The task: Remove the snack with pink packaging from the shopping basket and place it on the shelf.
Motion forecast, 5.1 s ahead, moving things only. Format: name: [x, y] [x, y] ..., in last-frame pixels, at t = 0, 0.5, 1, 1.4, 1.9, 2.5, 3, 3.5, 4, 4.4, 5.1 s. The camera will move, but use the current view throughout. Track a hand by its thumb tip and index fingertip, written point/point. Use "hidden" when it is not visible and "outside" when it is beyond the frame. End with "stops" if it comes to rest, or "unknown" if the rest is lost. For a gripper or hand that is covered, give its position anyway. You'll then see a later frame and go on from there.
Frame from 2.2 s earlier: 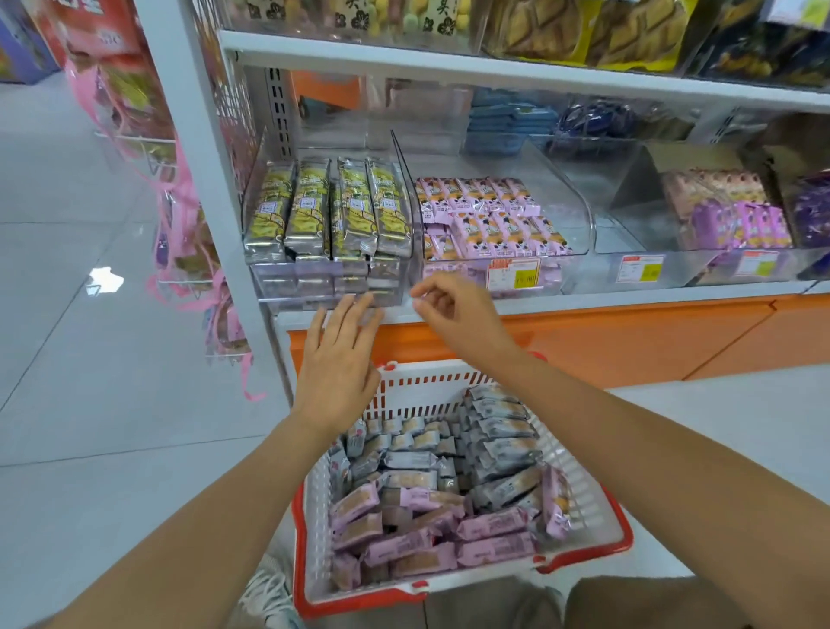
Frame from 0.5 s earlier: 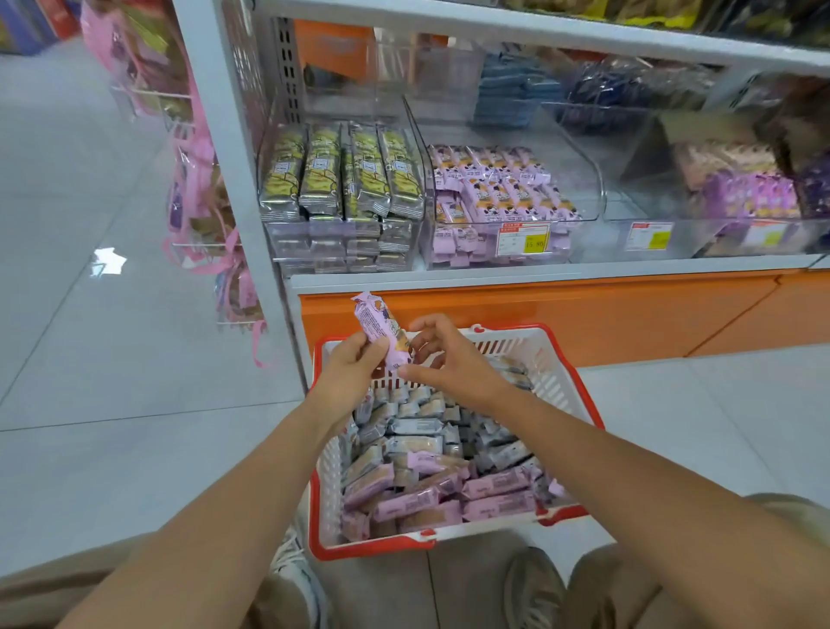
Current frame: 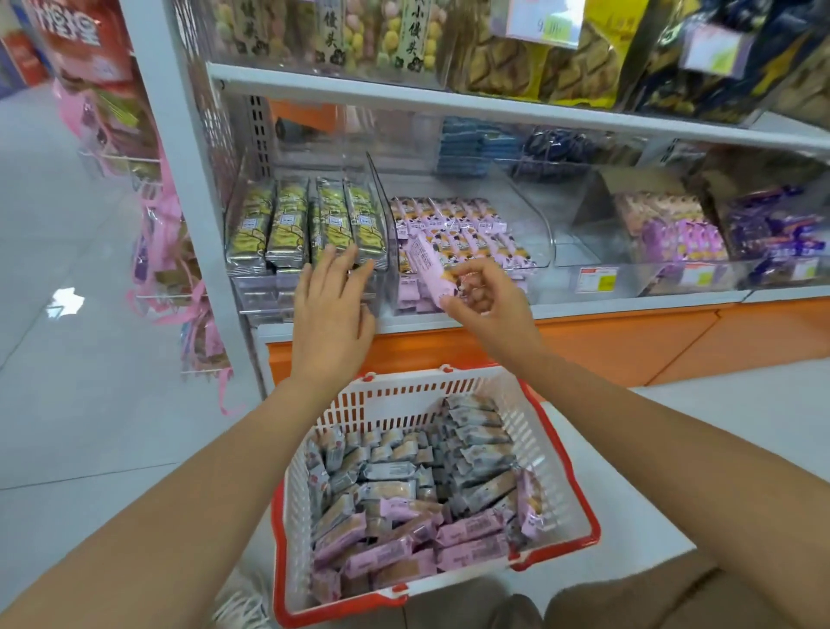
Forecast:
pink snack packet: [429, 268] [417, 254] stops
pink snack packet: [377, 556] [377, 556] [377, 556] [377, 556] [374, 553] [384, 483] [403, 361] [425, 238] [409, 240] [407, 253] [407, 253]
left hand: [359, 304]/[365, 260] [357, 310]/[357, 252] [357, 318]/[360, 259] [338, 410]/[340, 362] [315, 464]/[301, 420] [337, 455]/[339, 424] [395, 363]/[407, 357] [359, 291]/[362, 239] [356, 296]/[358, 241] [363, 299]/[370, 252] [403, 408]/[404, 362]
right hand: [444, 300]/[452, 277] [420, 249]/[426, 245] [428, 258]/[422, 257] [398, 376]/[392, 365] [385, 535]/[389, 521] [385, 470]/[386, 448] [410, 396]/[426, 358] [439, 272]/[447, 250] [405, 258]/[405, 255] [425, 263]/[416, 249] [473, 501]/[475, 488]

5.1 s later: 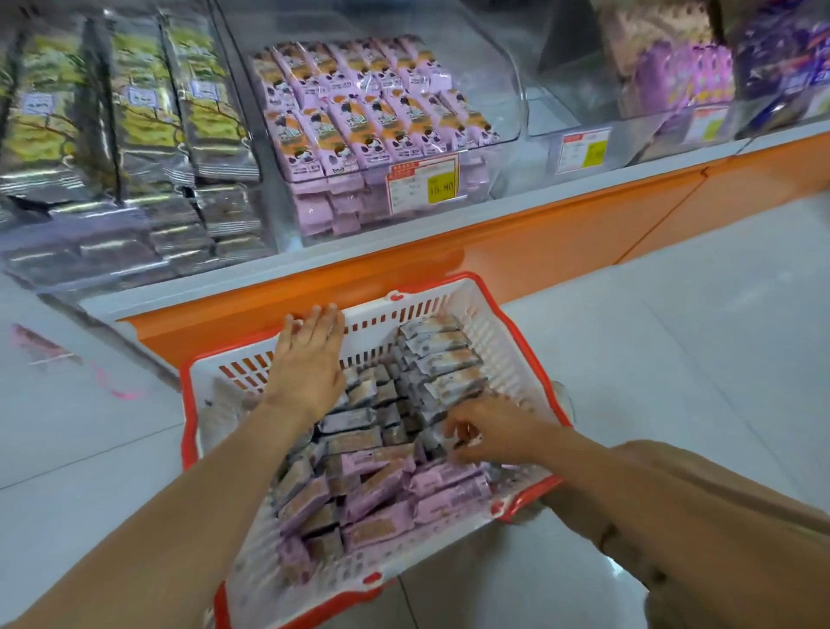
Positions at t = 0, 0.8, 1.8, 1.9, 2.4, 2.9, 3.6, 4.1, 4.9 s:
pink snack packet: [445, 476] [452, 342] [452, 120] [455, 88] [433, 54] stops
pink snack packet: [376, 490] [376, 490] [376, 490] [376, 490] [376, 490] [376, 490] [376, 490] [375, 489] [402, 300]
left hand: [347, 359]/[339, 302] [443, 351]/[451, 323] [323, 172]/[331, 119] [314, 165]/[304, 102] [308, 165]/[293, 131] [318, 181]/[314, 125] [325, 386]/[319, 327] [320, 386]/[320, 328] [389, 302]/[402, 289]
right hand: [446, 453]/[447, 434] [451, 330]/[458, 293] [476, 156]/[481, 124] [475, 114]/[478, 90] [445, 38]/[448, 47] [396, 52]/[392, 53] [414, 401]/[411, 387] [400, 474]/[399, 460] [418, 336]/[437, 286]

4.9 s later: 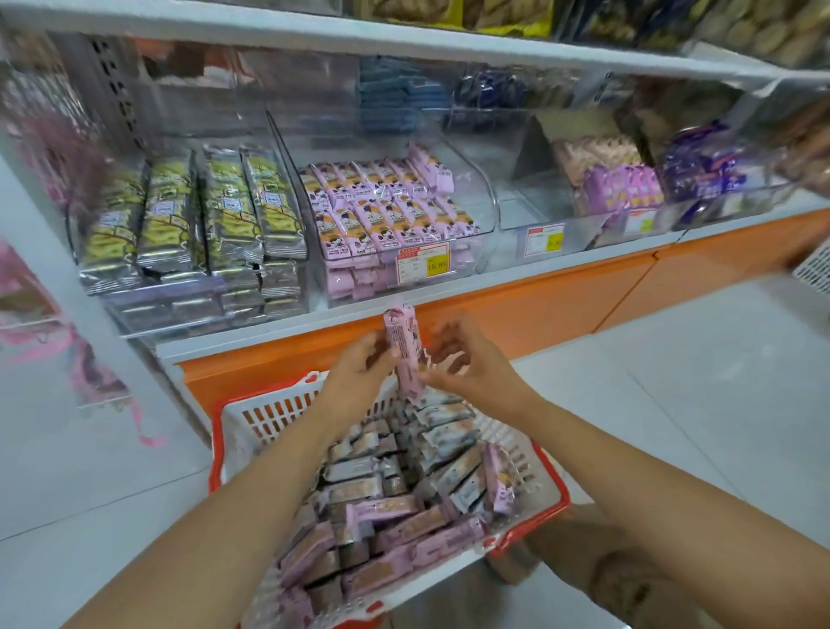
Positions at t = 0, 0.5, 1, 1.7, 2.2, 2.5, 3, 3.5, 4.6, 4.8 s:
pink snack packet: [406, 348] [430, 220] [406, 156] [411, 166] stops
pink snack packet: [383, 510] [383, 510] [383, 510] [383, 510] [383, 510] [383, 510] [373, 498] [396, 390] [406, 173] [396, 159]
left hand: [395, 350]/[406, 340] [348, 273]/[355, 231] [333, 273]/[330, 228] [335, 286]/[334, 232] [331, 406]/[338, 359] [316, 424]/[309, 371] [308, 436]/[307, 379] [369, 402]/[369, 371] [331, 286]/[325, 235] [331, 277]/[325, 238]
right hand: [419, 375]/[433, 336] [453, 255]/[457, 229] [420, 167]/[424, 154] [404, 190]/[405, 182] [403, 377]/[399, 367] [381, 468]/[382, 454] [371, 499]/[377, 485] [398, 401]/[411, 378] [423, 177]/[430, 169] [406, 155]/[410, 145]

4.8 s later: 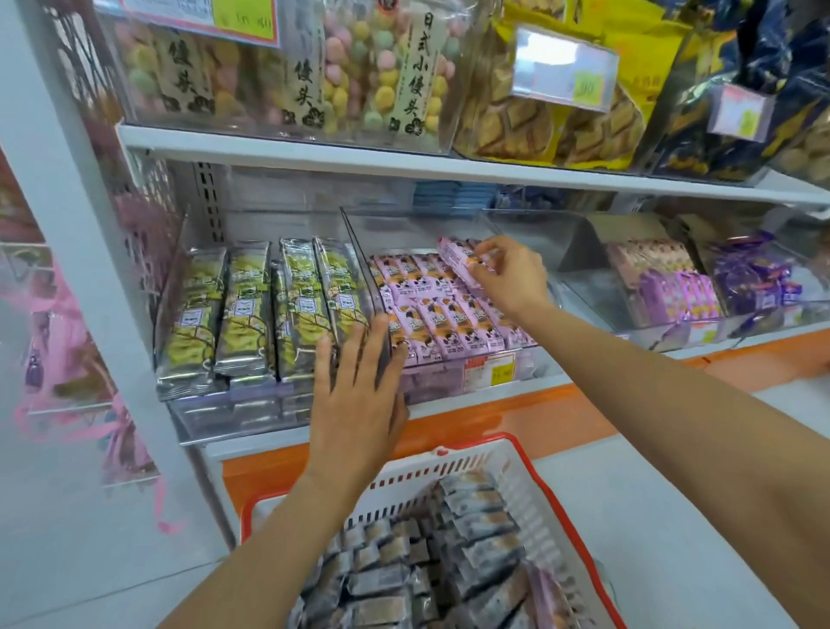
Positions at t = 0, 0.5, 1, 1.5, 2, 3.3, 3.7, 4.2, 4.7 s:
pink snack packet: [463, 263] [445, 259] [457, 268] stops
pink snack packet: outside outside outside outside outside [457, 439] [468, 315] [435, 263] [430, 267]
left hand: [397, 385]/[392, 342] [386, 391]/[392, 343] [385, 458]/[400, 404] [322, 543]/[323, 477] [298, 539]/[306, 489] [458, 450]/[465, 438] [387, 387]/[390, 332] [373, 390]/[380, 329] [367, 406]/[380, 332]
right hand: [474, 261]/[478, 251] [456, 272]/[455, 265] [450, 378]/[441, 370] [393, 582]/[388, 563] outside [483, 483]/[491, 451] [487, 340]/[492, 323] [441, 265]/[446, 256] [436, 288]/[442, 275]

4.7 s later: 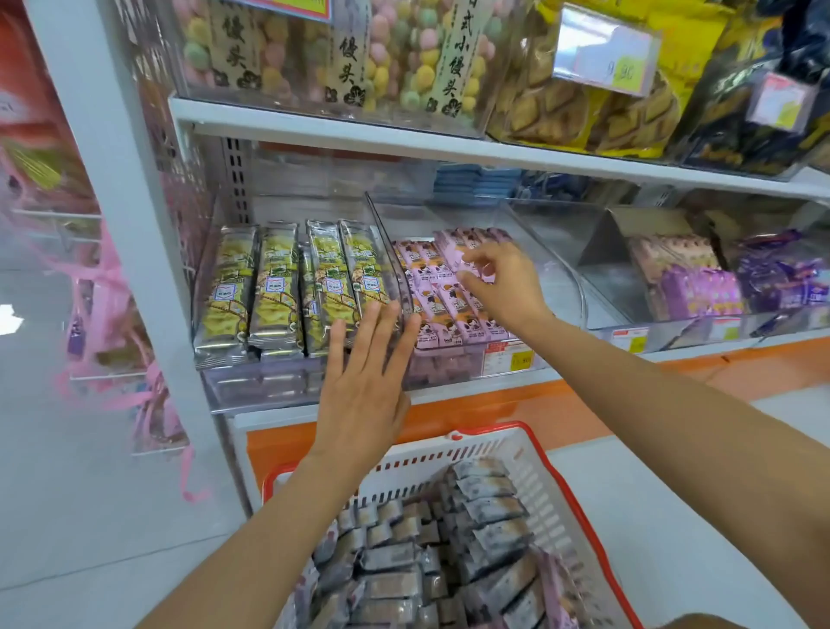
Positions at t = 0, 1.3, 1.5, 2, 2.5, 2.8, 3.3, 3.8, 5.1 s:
pink snack packet: outside outside outside [359, 612] [419, 502] [444, 461] [491, 294] [438, 253] [438, 250]
left hand: [389, 387]/[405, 314] [302, 567]/[294, 503] [301, 567]/[294, 507] [320, 569]/[320, 516] [416, 507]/[425, 493] [436, 475]/[447, 456] [409, 366]/[419, 314] [401, 374]/[404, 311] [320, 591]/[286, 530]
right hand: [460, 274]/[465, 261] outside outside [378, 600]/[371, 598] [447, 518]/[441, 478] [472, 517]/[480, 478] [517, 322]/[522, 304] [449, 252]/[450, 240] outside

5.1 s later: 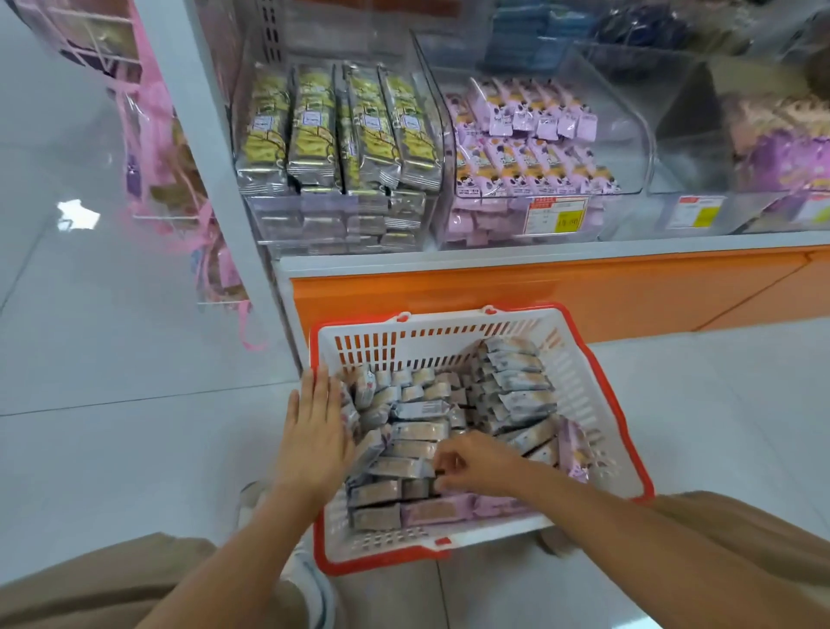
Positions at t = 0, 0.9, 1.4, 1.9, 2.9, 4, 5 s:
pink snack packet: [437, 510] [443, 397] [480, 319] [508, 127] [465, 107] stops
pink snack packet: [502, 503] [502, 503] [502, 503] [502, 503] hidden [503, 504] [471, 369]
left hand: [358, 415]/[329, 366] [446, 412]/[445, 372] [463, 324]/[473, 311] [415, 229]/[424, 162] [403, 247]/[408, 167] [352, 422]/[324, 374] [441, 375]/[446, 349]
right hand: [434, 482]/[435, 467] [463, 379]/[462, 384] [499, 365]/[515, 329] [527, 165]/[546, 148] [475, 129]/[479, 114] [485, 501]/[488, 493] [499, 375]/[500, 341]

